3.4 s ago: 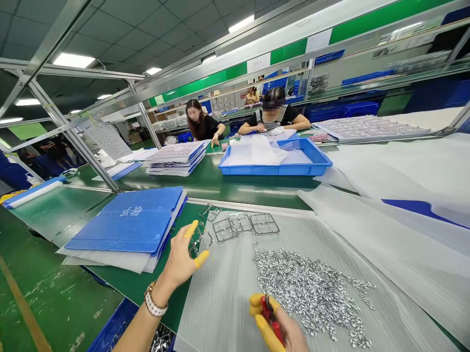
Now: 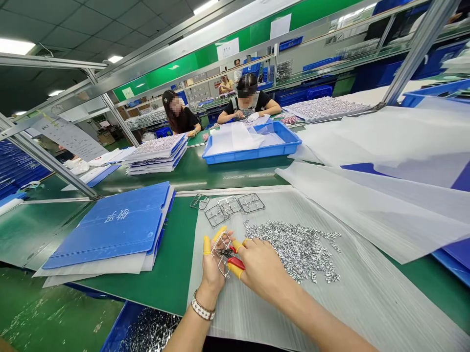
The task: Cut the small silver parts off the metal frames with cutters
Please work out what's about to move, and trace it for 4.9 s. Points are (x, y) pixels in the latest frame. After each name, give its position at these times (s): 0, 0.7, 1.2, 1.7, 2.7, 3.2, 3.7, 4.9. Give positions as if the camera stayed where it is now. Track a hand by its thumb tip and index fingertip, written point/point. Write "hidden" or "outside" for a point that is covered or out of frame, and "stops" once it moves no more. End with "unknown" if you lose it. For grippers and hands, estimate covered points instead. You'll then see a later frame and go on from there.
red-handled cutters: (234, 257) (239, 252) (238, 247) (237, 247) (243, 259) (242, 255) (242, 256) (234, 264)
right hand: (233, 260)/(238, 252) (239, 254)/(243, 247) (238, 250)/(244, 244) (237, 251)/(244, 246) (244, 259)/(250, 251) (243, 259)/(249, 253) (243, 258)/(250, 254) (237, 265)/(243, 262)

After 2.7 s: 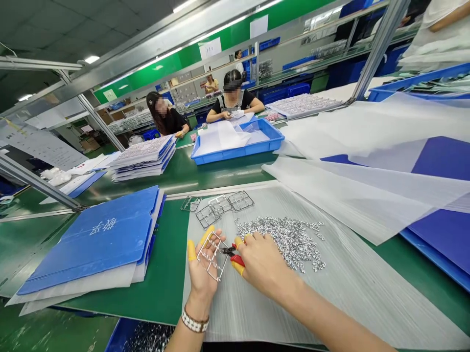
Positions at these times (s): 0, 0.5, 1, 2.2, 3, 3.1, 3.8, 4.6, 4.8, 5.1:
red-handled cutters: (234, 255) (234, 252) (233, 252) (226, 261) (233, 237) (235, 233) (218, 288) (225, 255) (225, 256) (230, 252)
metal frame with silver parts: (212, 255) (212, 254) (214, 254) (211, 249) (215, 250) (223, 256) (212, 253) stops
left hand: (192, 234)/(213, 226) (192, 235)/(213, 227) (193, 236)/(214, 228) (188, 234)/(208, 224) (217, 260)/(209, 227) (234, 269)/(218, 232) (194, 229)/(214, 227) (197, 235)/(217, 228) stops
right hand: (235, 255)/(241, 247) (234, 256)/(240, 249) (235, 255)/(241, 250) (229, 263)/(235, 258) (222, 246)/(228, 246) (222, 240)/(228, 241) (221, 284)/(212, 268) (223, 259)/(229, 249) (223, 258)/(231, 252) (228, 253)/(234, 245)

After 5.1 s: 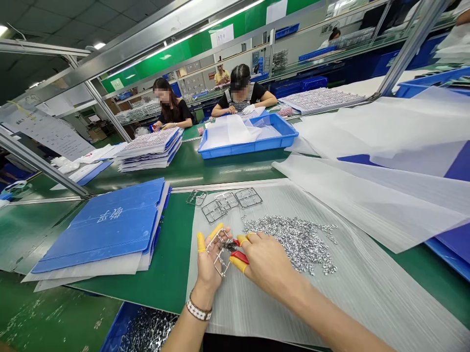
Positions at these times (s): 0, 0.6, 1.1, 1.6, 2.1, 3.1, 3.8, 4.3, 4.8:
red-handled cutters: (236, 251) (238, 246) (237, 245) (238, 245) (241, 251) (235, 260) (247, 256) (244, 263) (241, 253)
metal frame with silver parts: (220, 251) (221, 253) (222, 254) (219, 252) (218, 249) (217, 245) (199, 248) (171, 290) (145, 330)
left hand: (201, 231)/(223, 226) (205, 231)/(225, 226) (206, 232)/(227, 227) (201, 230)/(223, 225) (199, 228)/(220, 223) (195, 228)/(217, 221) (175, 233)/(198, 222) unknown
right hand: (234, 252)/(241, 245) (235, 247)/(244, 242) (236, 246)/(245, 242) (238, 248)/(246, 243) (240, 254)/(247, 246) (235, 265)/(241, 252) (248, 259)/(250, 254) (245, 266)/(241, 261) (240, 256)/(237, 253)

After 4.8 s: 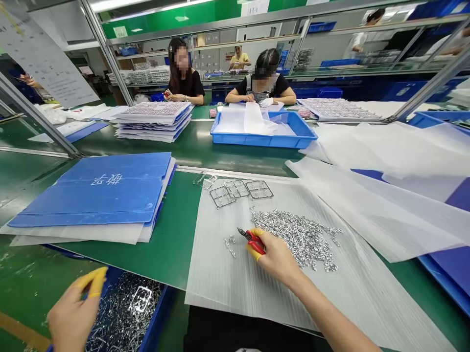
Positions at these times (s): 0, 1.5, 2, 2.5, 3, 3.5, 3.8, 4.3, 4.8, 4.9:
red-handled cutters: (253, 241) (276, 237) (272, 234) (269, 238) (271, 245) (259, 244) (264, 237) (273, 237) (269, 232) (268, 232)
small silver part: hidden hidden hidden hidden hidden (229, 241) (249, 241) (257, 238) (255, 236) (254, 236)
left hand: (115, 269)/(112, 261) (257, 247)/(265, 244) (253, 239)/(254, 241) (240, 233)/(242, 233) (223, 243)/(229, 239) (225, 243)/(231, 241) (242, 243)/(251, 242) (250, 239)/(255, 240) (257, 237)/(251, 233) (254, 238)/(251, 235)
right hand: (251, 244)/(248, 240) (264, 237)/(263, 233) (260, 236)/(260, 227) (264, 241)/(260, 230) (273, 247)/(267, 242) (251, 248)/(249, 240) (250, 239)/(252, 232) (259, 235)/(261, 227) (256, 234)/(257, 227) (258, 236)/(257, 228)

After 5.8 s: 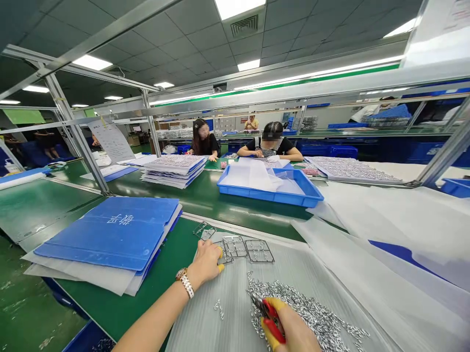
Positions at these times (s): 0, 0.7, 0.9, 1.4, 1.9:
red-handled cutters: (269, 319) (228, 255) (233, 248) (229, 253) hidden
metal frame with silver parts: (220, 252) (214, 251) (217, 251) (199, 259) (209, 321)
left hand: (224, 267)/(221, 260) (218, 265)/(216, 262) (217, 264)/(216, 263) (198, 276)/(199, 275) (192, 301)/(210, 290)
right hand: (268, 315)/(263, 301) (235, 257)/(229, 252) (236, 251)/(230, 244) (223, 255)/(223, 252) unknown

